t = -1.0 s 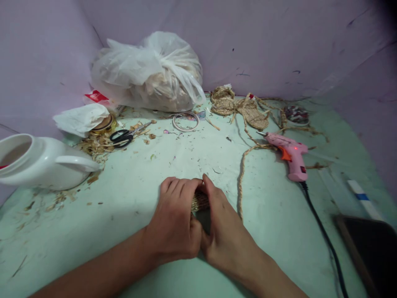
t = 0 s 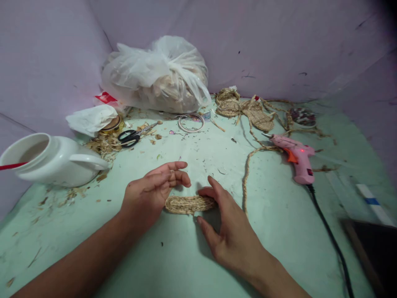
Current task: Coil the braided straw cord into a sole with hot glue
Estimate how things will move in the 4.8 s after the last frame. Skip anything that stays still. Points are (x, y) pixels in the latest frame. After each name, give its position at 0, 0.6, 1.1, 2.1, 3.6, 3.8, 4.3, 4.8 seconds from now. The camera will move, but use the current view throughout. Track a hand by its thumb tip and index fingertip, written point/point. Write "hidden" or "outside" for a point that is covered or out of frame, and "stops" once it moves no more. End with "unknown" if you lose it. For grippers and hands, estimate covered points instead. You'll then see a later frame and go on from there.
coiled braided straw sole with trailing cord: (189, 204) (193, 209) (196, 210) stops
left hand: (168, 171)/(184, 165) (180, 225)/(190, 205) (187, 222)/(192, 214) (186, 220)/(191, 214) (190, 224)/(195, 216) (192, 222)/(196, 216) (194, 220)/(196, 215) (187, 223)/(194, 214)
right hand: (204, 218)/(207, 180) (206, 225)/(204, 184) (205, 218)/(201, 186) (210, 229)/(204, 194) (205, 216)/(200, 189) (204, 216)/(201, 189) (213, 224)/(204, 188) (210, 216)/(203, 188)

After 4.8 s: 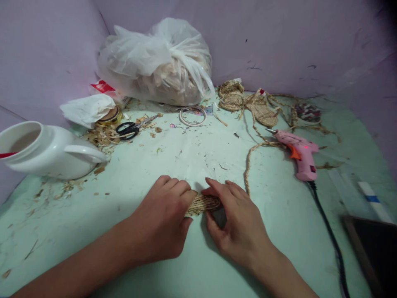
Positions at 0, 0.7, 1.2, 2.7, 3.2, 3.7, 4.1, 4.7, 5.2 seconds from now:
coiled braided straw sole with trailing cord: (198, 204) (199, 203) (202, 198) (201, 192) (197, 193) (200, 199) (201, 198) (205, 193) (200, 196)
left hand: (188, 218)/(195, 209) (191, 214)/(194, 209) (192, 206)/(198, 198) (190, 203)/(182, 199) (188, 205)/(177, 207) (194, 210)/(183, 219) (194, 212)/(186, 221) (192, 209)/(186, 213) (191, 205)/(187, 209)
right hand: (211, 211)/(204, 183) (211, 220)/(204, 185) (219, 203)/(218, 168) (244, 206)/(240, 191) (234, 208)/(224, 202) (226, 219)/(212, 208) (224, 223)/(207, 204) (237, 194)/(220, 196) (225, 193)/(204, 185)

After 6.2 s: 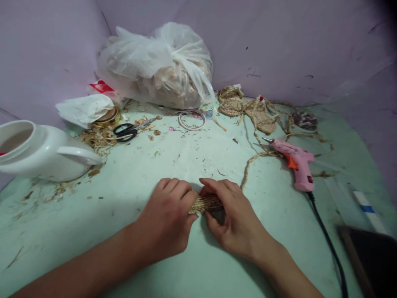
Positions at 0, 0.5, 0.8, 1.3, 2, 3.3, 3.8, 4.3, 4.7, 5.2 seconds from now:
pink hot glue gun: (297, 159) (297, 159) (297, 159) (297, 159) (297, 159) (338, 172) (277, 226) (266, 225) stops
left hand: (193, 212)/(197, 204) (193, 212)/(198, 210) (192, 210)/(197, 210) (194, 211)/(197, 206) (199, 217)/(200, 195) (189, 215)/(190, 210) (188, 213)/(191, 207) (189, 212)/(193, 205) stops
right hand: (212, 211)/(200, 182) (212, 211)/(204, 193) (213, 212)/(207, 199) (215, 208)/(215, 204) (240, 224)/(239, 213) (312, 202)/(299, 187) (265, 247)/(255, 232) (261, 246)/(254, 233) (262, 248)/(254, 236) (262, 248)/(253, 236)

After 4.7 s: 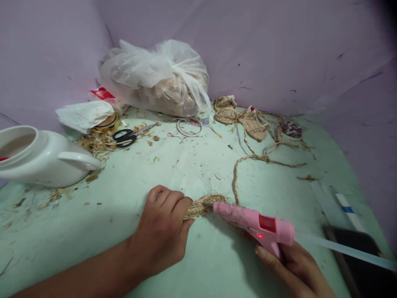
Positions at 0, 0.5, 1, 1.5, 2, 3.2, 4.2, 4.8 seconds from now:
pink hot glue gun: (261, 227) (260, 226) (266, 223) (272, 220) (269, 191) (275, 197) stops

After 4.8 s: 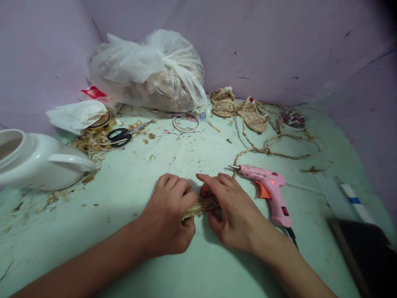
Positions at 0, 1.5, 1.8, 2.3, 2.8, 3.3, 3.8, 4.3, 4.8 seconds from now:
left hand: (186, 218)/(191, 212) (188, 222)/(193, 206) (183, 233)/(193, 199) (168, 224)/(183, 198) (168, 227)/(183, 198) (197, 231)/(198, 223) unknown
right hand: (217, 213)/(196, 179) (249, 200)/(237, 174) (232, 224)/(211, 195) (304, 179)/(296, 185) unknown

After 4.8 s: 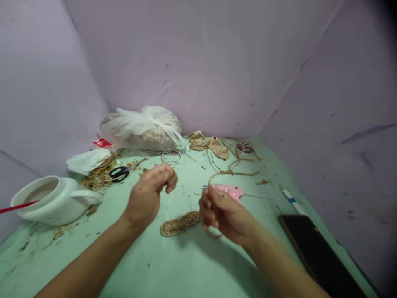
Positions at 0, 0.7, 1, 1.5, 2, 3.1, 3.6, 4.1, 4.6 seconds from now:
coiled braided straw sole with trailing cord: (181, 223) (181, 223) (181, 223) (181, 223) (191, 221) (193, 219) (185, 219) (180, 225) (179, 213)
pink hot glue gun: (231, 193) (231, 193) (231, 193) (231, 193) (231, 193) (231, 193) (231, 193) (233, 196) (244, 199)
left hand: (173, 173)/(168, 186) (172, 176)/(167, 178) (167, 165)/(150, 184) (181, 219)/(181, 211) (188, 226)/(191, 224) (190, 226)/(192, 219) (182, 207)/(175, 201) (169, 239)/(177, 222) (178, 223)/(174, 216)
right hand: (211, 188)/(209, 209) (223, 174)/(228, 195) (226, 174)/(231, 193) (212, 215)/(207, 194) (203, 224)/(194, 198) (205, 225)/(197, 200) (217, 222)/(209, 206) (237, 213)/(245, 215) (235, 217)/(231, 209)

